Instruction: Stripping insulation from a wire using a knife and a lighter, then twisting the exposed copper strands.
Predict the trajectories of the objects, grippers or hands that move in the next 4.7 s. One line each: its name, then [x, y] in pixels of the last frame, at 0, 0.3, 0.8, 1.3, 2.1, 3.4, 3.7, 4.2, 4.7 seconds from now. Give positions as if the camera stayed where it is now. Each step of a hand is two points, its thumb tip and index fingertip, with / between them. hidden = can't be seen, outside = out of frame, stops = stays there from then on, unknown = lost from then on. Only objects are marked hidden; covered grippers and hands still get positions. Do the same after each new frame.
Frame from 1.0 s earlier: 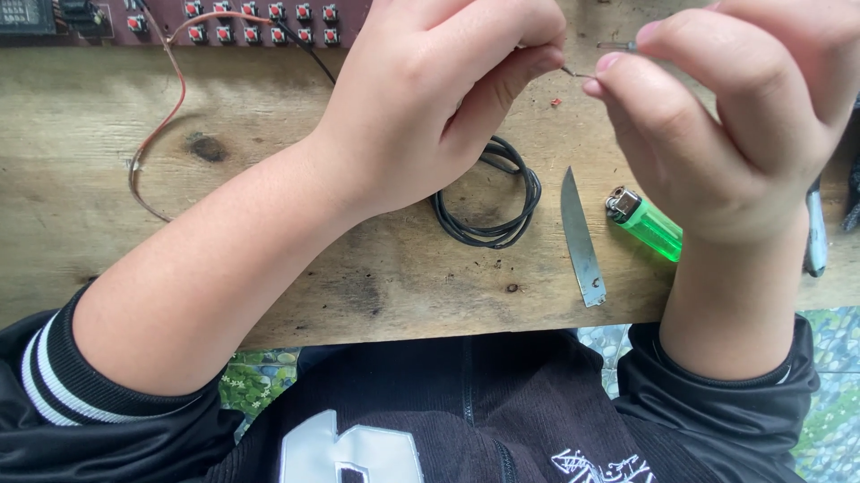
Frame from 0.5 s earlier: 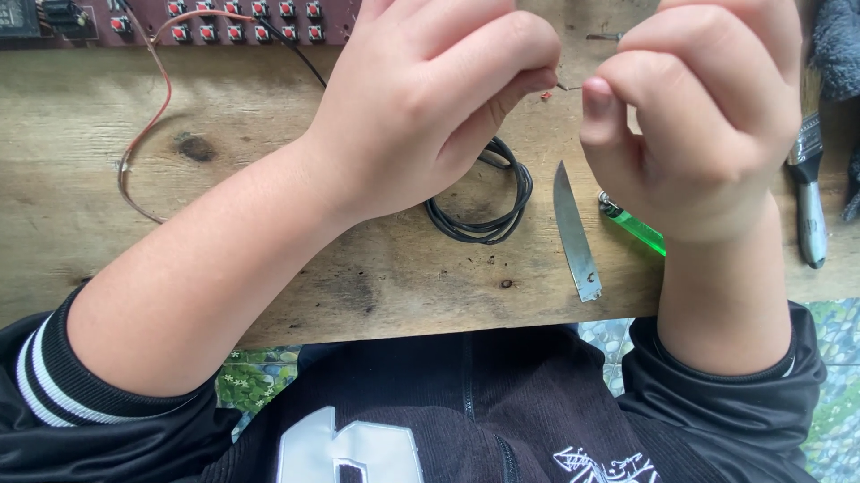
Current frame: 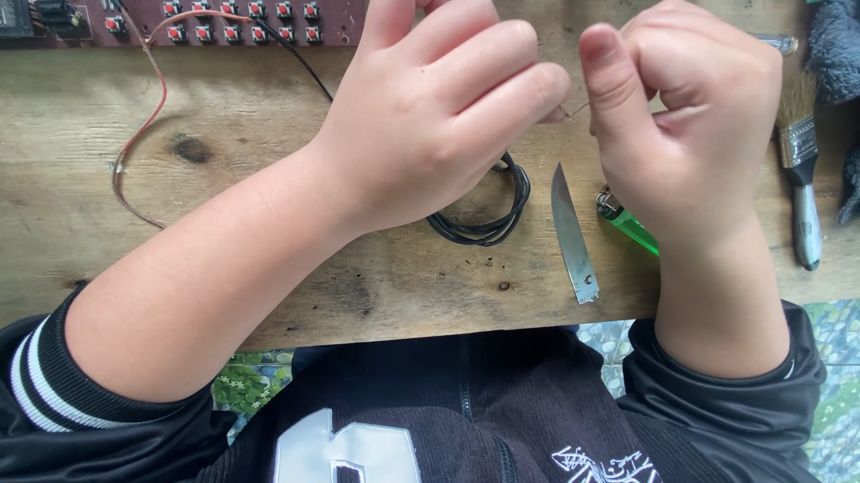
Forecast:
black wire with stripped copper end: [566, 114] [562, 94] [561, 90] [565, 104] [560, 86] [544, 84] [541, 83] stops
left hand: [547, 66]/[532, 90] [539, 57]/[526, 69] [531, 52]/[527, 74] [555, 60]/[513, 91] [530, 42]/[527, 72] [527, 36]/[522, 60] [518, 38]/[515, 61] [518, 60]/[519, 86] [507, 44]/[506, 63]
right hand: [595, 28]/[639, 132] outside/[620, 41] [582, 57]/[598, 71] [574, 71]/[631, 114] [586, 53]/[596, 65] [600, 62]/[622, 41] [574, 62]/[589, 70] [597, 91]/[612, 118] [707, 53]/[670, 47]

